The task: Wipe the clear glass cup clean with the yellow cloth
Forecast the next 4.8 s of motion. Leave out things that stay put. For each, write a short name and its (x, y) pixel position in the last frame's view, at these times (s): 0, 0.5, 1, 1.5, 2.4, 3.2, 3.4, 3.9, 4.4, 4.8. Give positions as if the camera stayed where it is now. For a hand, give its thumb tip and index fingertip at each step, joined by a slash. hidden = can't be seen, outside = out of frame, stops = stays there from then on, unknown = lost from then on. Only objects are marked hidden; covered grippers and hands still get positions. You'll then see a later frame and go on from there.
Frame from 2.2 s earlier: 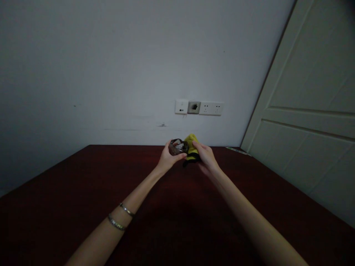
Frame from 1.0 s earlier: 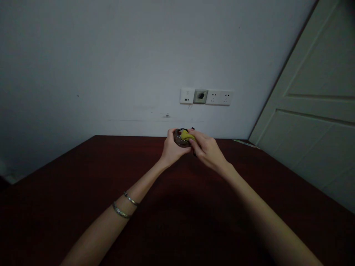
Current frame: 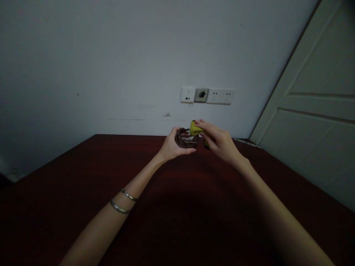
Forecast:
clear glass cup: (186, 139) (184, 137) (185, 139) (187, 141) (196, 155) (190, 147) (186, 139) (187, 139) (185, 138) (183, 137)
yellow cloth: (196, 129) (190, 133) (188, 135) (192, 135) (189, 139) (200, 137) (198, 137) (198, 140) (193, 136) (182, 143)
left hand: (195, 151)/(185, 131) (194, 148)/(182, 129) (193, 147)/(181, 131) (195, 152)/(184, 132) (196, 170)/(201, 130) (192, 160)/(184, 120) (193, 153)/(178, 118) (199, 151)/(186, 127) (195, 147)/(180, 129) (189, 146)/(178, 131)
right hand: (202, 134)/(192, 124) (196, 139)/(186, 131) (192, 137)/(186, 135) (196, 134)/(189, 130) (200, 148)/(185, 141) (208, 142)/(196, 137) (208, 142)/(194, 138) (203, 142)/(192, 137) (203, 144)/(190, 134) (189, 148)/(179, 143)

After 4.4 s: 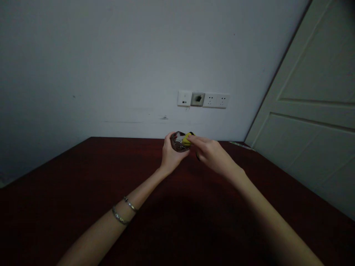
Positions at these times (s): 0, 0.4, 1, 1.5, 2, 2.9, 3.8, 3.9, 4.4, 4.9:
clear glass cup: (180, 142) (178, 141) (183, 146) (189, 150) (191, 151) (184, 145) (186, 146) (186, 146) (186, 147) (185, 143)
yellow cloth: (187, 140) (177, 147) (194, 135) (191, 138) (192, 139) (195, 142) (198, 141) (197, 139) (186, 146) (207, 134)
left hand: (190, 151)/(176, 133) (184, 150)/(173, 135) (192, 157)/(180, 138) (197, 163)/(183, 134) (198, 164)/(184, 131) (195, 155)/(177, 129) (195, 156)/(177, 131) (196, 157)/(178, 132) (197, 159)/(179, 132) (195, 153)/(183, 134)
right hand: (197, 147)/(184, 138) (183, 152)/(173, 148) (200, 140)/(192, 133) (198, 143)/(189, 137) (201, 143)/(191, 139) (207, 145)/(193, 140) (211, 144)/(197, 141) (208, 143)/(194, 139) (202, 151)/(184, 149) (211, 132)/(203, 126)

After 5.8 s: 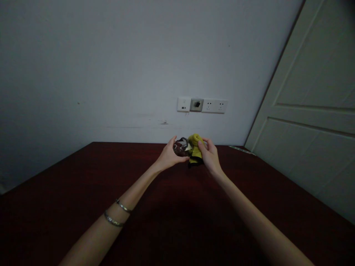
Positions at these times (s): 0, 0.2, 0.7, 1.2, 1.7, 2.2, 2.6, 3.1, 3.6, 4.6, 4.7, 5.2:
clear glass cup: (181, 148) (180, 147) (179, 142) (180, 130) (178, 132) (180, 135) (179, 136) (177, 134) (179, 134) (176, 135) (178, 137) (180, 140)
yellow cloth: (195, 149) (193, 148) (187, 145) (191, 128) (192, 131) (193, 133) (193, 134) (192, 133) (201, 134) (196, 137) (197, 136) (193, 133)
left hand: (189, 159)/(178, 136) (187, 159)/(180, 138) (191, 159)/(181, 132) (187, 147)/(184, 118) (187, 149)/(184, 121) (187, 151)/(186, 121) (186, 149)/(183, 120) (185, 147)/(181, 119) (186, 152)/(179, 120) (181, 153)/(178, 120) (180, 153)/(180, 120) (184, 153)/(186, 121)
right hand: (198, 140)/(199, 140) (196, 142)/(194, 138) (182, 155)/(187, 145) (190, 123)/(187, 111) (182, 133)/(184, 116) (184, 138)/(183, 122) (184, 134)/(186, 119) (181, 135)/(182, 119) (196, 123)/(196, 112) (187, 131)/(185, 118) (190, 126)/(187, 117) (185, 131)/(184, 117)

